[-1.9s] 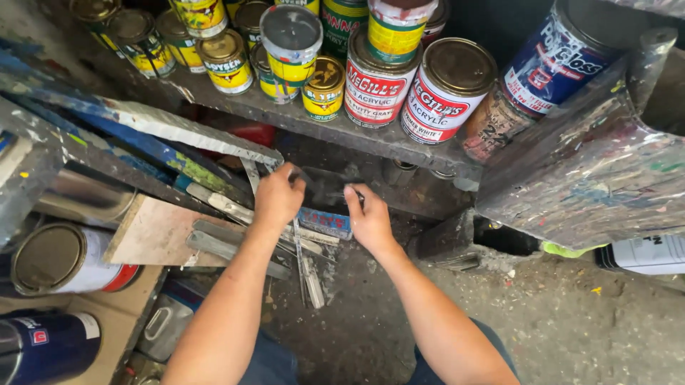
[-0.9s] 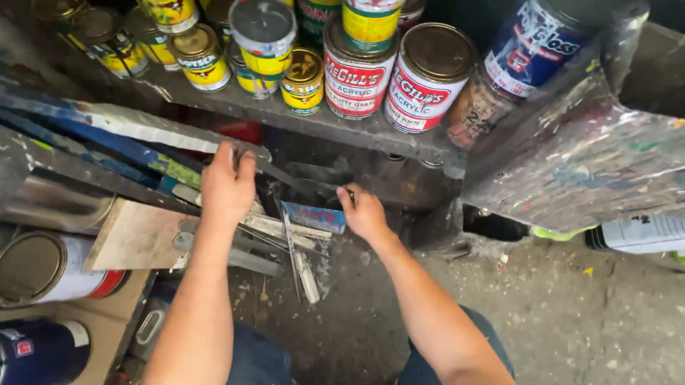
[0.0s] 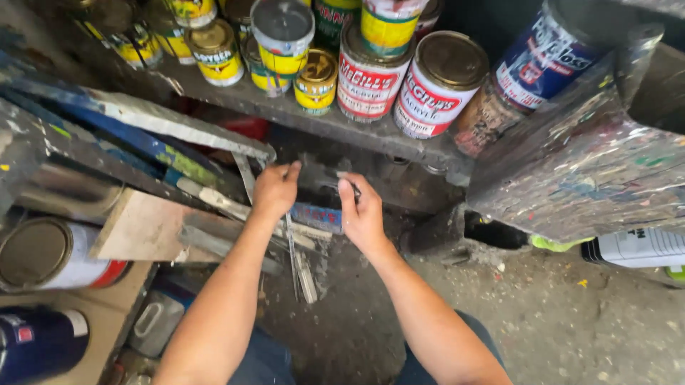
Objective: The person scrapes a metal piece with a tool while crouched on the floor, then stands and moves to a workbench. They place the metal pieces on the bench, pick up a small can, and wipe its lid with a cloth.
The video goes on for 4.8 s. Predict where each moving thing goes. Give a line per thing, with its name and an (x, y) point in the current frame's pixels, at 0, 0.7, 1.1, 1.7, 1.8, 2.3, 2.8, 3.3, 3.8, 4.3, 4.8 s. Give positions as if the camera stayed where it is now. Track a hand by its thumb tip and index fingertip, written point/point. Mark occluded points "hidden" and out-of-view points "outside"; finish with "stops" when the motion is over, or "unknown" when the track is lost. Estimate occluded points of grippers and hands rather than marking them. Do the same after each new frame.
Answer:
long dark metal strip: (319, 184) (321, 182) (313, 181) (302, 181) (309, 181) (293, 177) (235, 199) (231, 275) (252, 299) (274, 313) (274, 313)
bundle of flat metal strips: (244, 214) (244, 214) (244, 214) (244, 214) (244, 214) (244, 214) (244, 214) (244, 214) (244, 214) (244, 214) (275, 239)
left hand: (297, 162)/(297, 173) (300, 168)/(298, 176) (291, 157)/(285, 170) (287, 159)/(287, 155) (297, 159)/(288, 162) (271, 147)/(262, 157) (149, 164)/(163, 193) (212, 261)/(203, 259) (225, 260)/(220, 255) (295, 241)/(289, 245) (232, 213)/(235, 213)
right hand: (345, 180)/(338, 177) (342, 182)/(339, 179) (341, 184)/(342, 186) (334, 190)/(340, 194) (340, 186)/(346, 193) (342, 187)/(345, 188) (344, 219)/(341, 205) (367, 268)/(363, 244) (370, 277)/(364, 254) (385, 249)/(383, 230) (368, 248)/(367, 230)

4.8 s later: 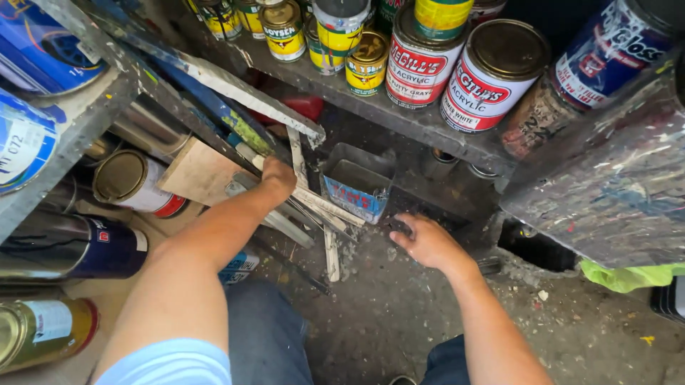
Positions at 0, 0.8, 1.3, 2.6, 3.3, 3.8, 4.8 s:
bundle of flat metal strips: (300, 197) (281, 195) (280, 197) (278, 254) (267, 244) (275, 252) (399, 261)
left hand: (278, 183)/(280, 184) (301, 212)/(307, 194) (307, 198)/(303, 194) (280, 215)/(276, 210) (288, 221)/(282, 223) (297, 278)/(282, 275) (288, 246)/(284, 245)
right hand: (392, 234)/(396, 218) (374, 288)/(382, 264) (371, 285)/(375, 264) (376, 291)/(379, 269) (369, 283)/(368, 279) (343, 251)/(335, 266) (410, 247)/(418, 255)

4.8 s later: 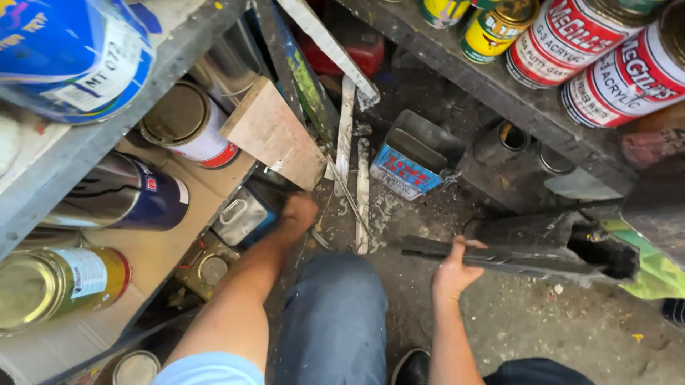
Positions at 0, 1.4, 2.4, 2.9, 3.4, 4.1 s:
bundle of flat metal strips: (487, 258) (476, 248) (468, 266) (464, 265) (473, 270) (459, 236)
white-coated mixing stick: (363, 196) (363, 196) (363, 196) (379, 219) (338, 172) (356, 130)
white-coated mixing stick: (345, 134) (345, 134) (345, 134) (345, 134) (345, 134) (363, 132)
thin metal strip: (349, 200) (347, 196) (376, 210) (370, 217) (356, 186) (354, 194)
left hand: (309, 210)/(305, 208) (352, 218)/(359, 213) (358, 195)/(376, 199) (386, 215)/(368, 196) (354, 173)/(351, 171) (343, 192)/(354, 168)
right hand: (458, 234)/(466, 243) (449, 241)/(458, 239) (447, 253)/(451, 268) (443, 252)/(446, 264) (451, 255)/(449, 267) (432, 220)/(429, 228)

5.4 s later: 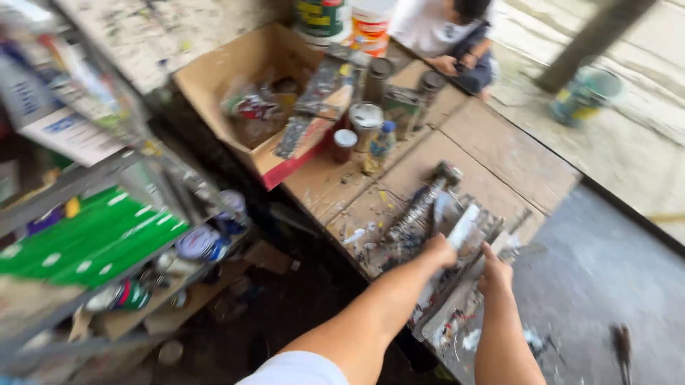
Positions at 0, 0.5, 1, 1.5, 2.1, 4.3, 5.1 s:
bundle of flat metal strips: (471, 276) (448, 244) stops
left hand: (456, 254)/(444, 243) (352, 278)/(343, 261) (214, 378)/(208, 378) (167, 315)/(175, 301) (182, 349)/(203, 328) unknown
right hand: (476, 249)/(489, 248) (474, 244)/(474, 236) (481, 282)/(476, 287) outside outside/(408, 383) unknown

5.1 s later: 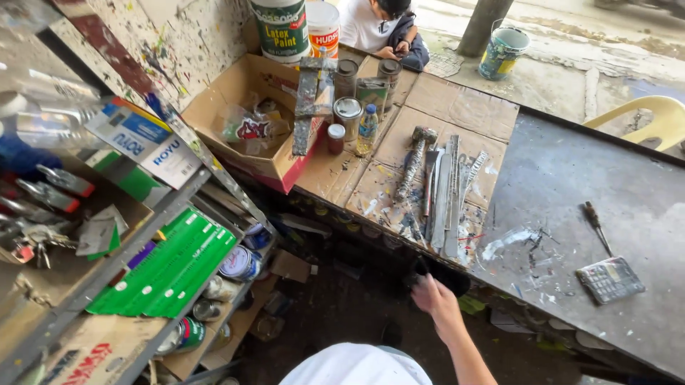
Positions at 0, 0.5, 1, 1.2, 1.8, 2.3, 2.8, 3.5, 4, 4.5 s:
dark red and black cloth: (439, 278) (442, 223) (437, 233) (421, 230) hidden hidden hidden (554, 289) (575, 237) (554, 253)
small metal can: (347, 115) (347, 115) (347, 115) (347, 115) (348, 126) (350, 116) (364, 77) (399, 192) (388, 195) (391, 193)
screwdriver: (597, 227) (597, 227) (597, 227) (597, 227) (597, 227) (597, 227) (597, 227) (597, 227) (594, 235) (565, 231)
left hand: (365, 170)/(364, 163) (349, 200)/(388, 200) (402, 194)/(430, 197) (424, 222)/(436, 224) (346, 126)/(353, 109) (351, 126)/(357, 105) (362, 89)/(369, 56) (393, 204)/(397, 170) (391, 215)/(388, 180) (388, 215)/(394, 179)
right hand: (428, 277)/(417, 281) (479, 205)/(439, 195) (443, 189)/(419, 187) (421, 201)/(422, 221) (519, 289)/(511, 309) unknown

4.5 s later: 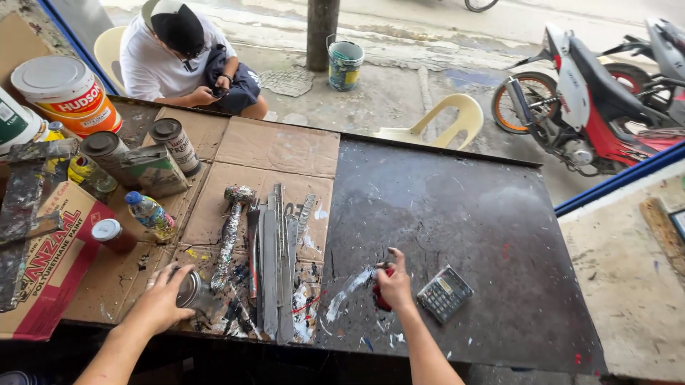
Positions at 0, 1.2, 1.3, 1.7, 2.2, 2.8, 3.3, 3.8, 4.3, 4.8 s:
dark red and black cloth: (382, 291) hidden hidden (259, 341) (317, 324) (244, 265) (194, 259) (202, 264) stops
small metal can: (189, 289) (147, 302) (147, 301) (148, 302) (127, 309) (148, 301) (145, 280) (153, 284) stops
screwdriver: (385, 265) (219, 299) (219, 298) (217, 307) (306, 284) (328, 273) stops
left hand: (194, 315)/(193, 267) (196, 314)/(188, 269) (197, 313)/(188, 269) (196, 315)/(190, 269) (191, 315)/(161, 269) (204, 312)/(151, 287) (206, 293)/(169, 259) (201, 306)/(185, 267) stops
right hand: (379, 271)/(387, 253) (239, 313)/(225, 304) (240, 312)/(225, 304) (224, 324)/(218, 311) (296, 296)/(304, 287) (261, 240)/(241, 247) (192, 248)/(190, 254) (194, 253)/(184, 259) (200, 255)/(188, 260) (206, 255)/(191, 258)

